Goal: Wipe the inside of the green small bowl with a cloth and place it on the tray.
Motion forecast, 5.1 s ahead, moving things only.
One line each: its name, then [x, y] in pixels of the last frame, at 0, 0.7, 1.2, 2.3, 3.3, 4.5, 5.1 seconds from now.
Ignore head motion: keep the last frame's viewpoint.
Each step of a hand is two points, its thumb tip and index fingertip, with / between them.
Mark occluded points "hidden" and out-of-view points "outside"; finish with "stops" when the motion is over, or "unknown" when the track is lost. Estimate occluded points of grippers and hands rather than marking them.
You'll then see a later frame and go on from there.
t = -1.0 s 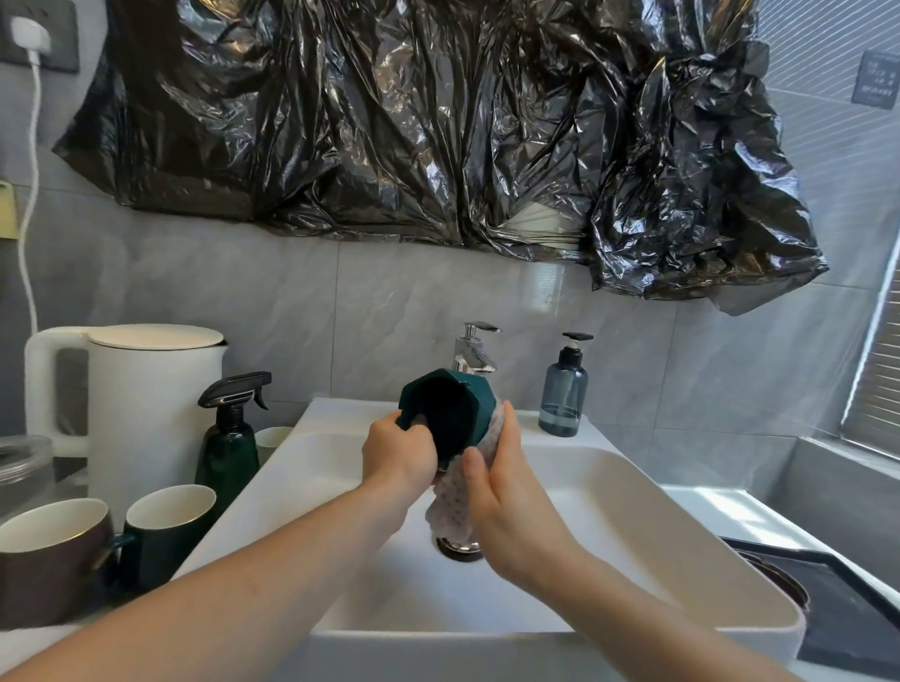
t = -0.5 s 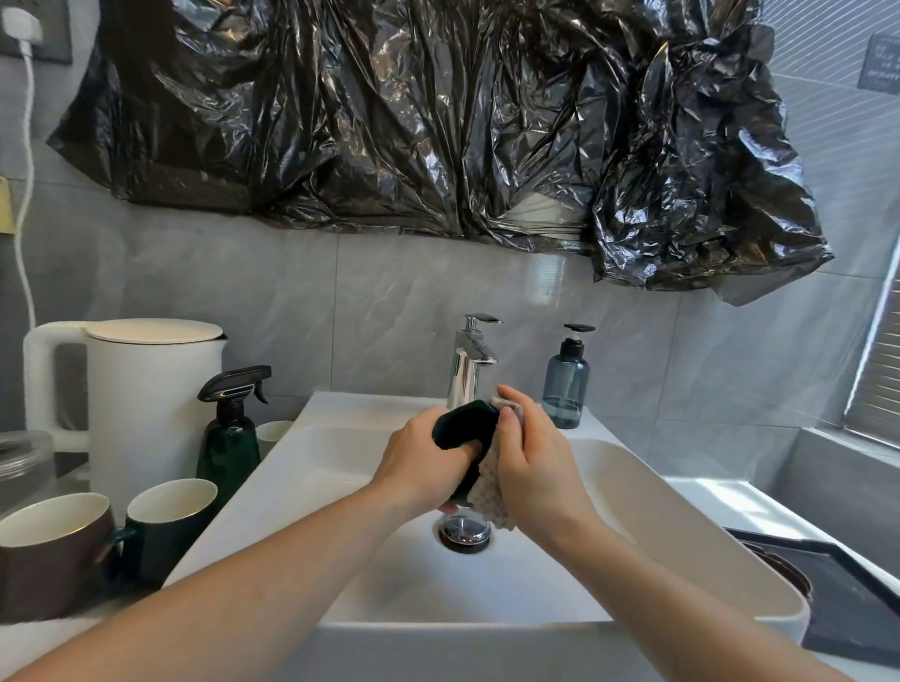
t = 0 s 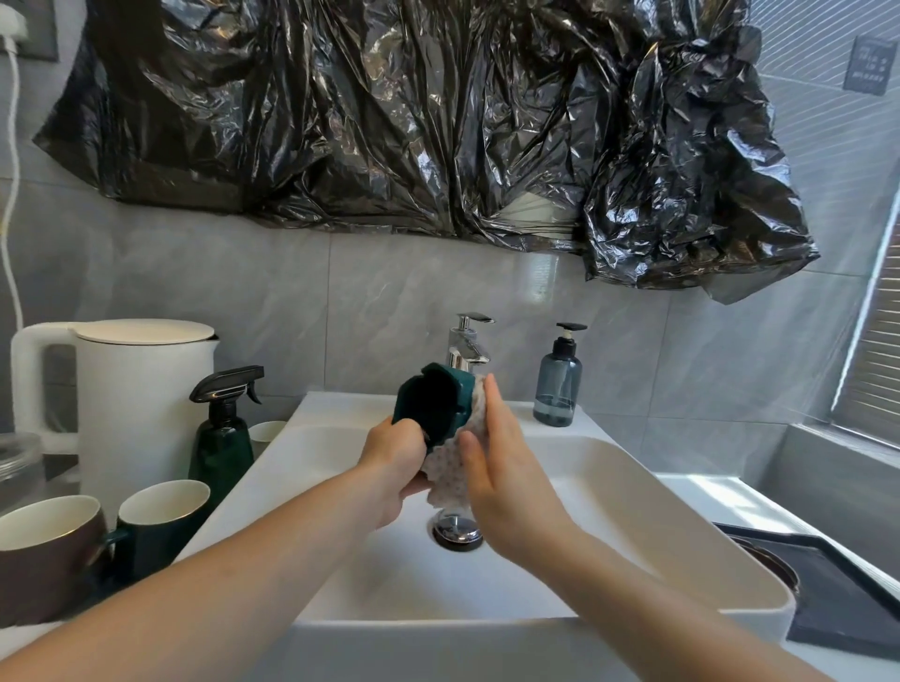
small dark green faceted bowl: [435, 405] [447, 403] [452, 420] [462, 441] [448, 447] [372, 475] [513, 464]
gray dotted cloth: [456, 457] [465, 436] [480, 440] [482, 457] [516, 474] [375, 408] [379, 403]
left hand: [414, 440]/[433, 426] [447, 423]/[475, 442] [439, 440]/[468, 456] [442, 462]/[476, 482] [408, 418]/[437, 409] [340, 441]/[351, 452] [484, 418]/[495, 449]
right hand: [464, 430]/[482, 370] [455, 394]/[477, 353] [446, 475]/[476, 366] [449, 454]/[480, 395] [519, 426]/[504, 441] [390, 381]/[394, 383] [547, 427]/[522, 445]

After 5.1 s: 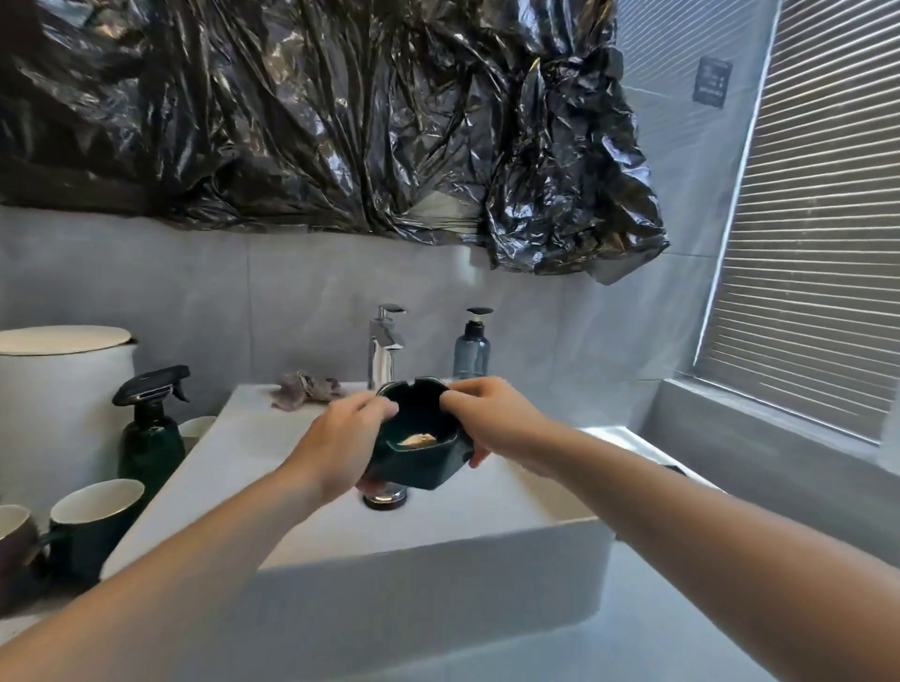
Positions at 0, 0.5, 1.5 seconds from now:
small dark green faceted bowl: [419, 435] [670, 448] [686, 504]
left hand: [393, 400]/[404, 424] [472, 493]/[451, 524] [454, 501]/[439, 528]
right hand: [446, 403]/[426, 418] [704, 437]/[693, 442] [714, 496]/[717, 507]

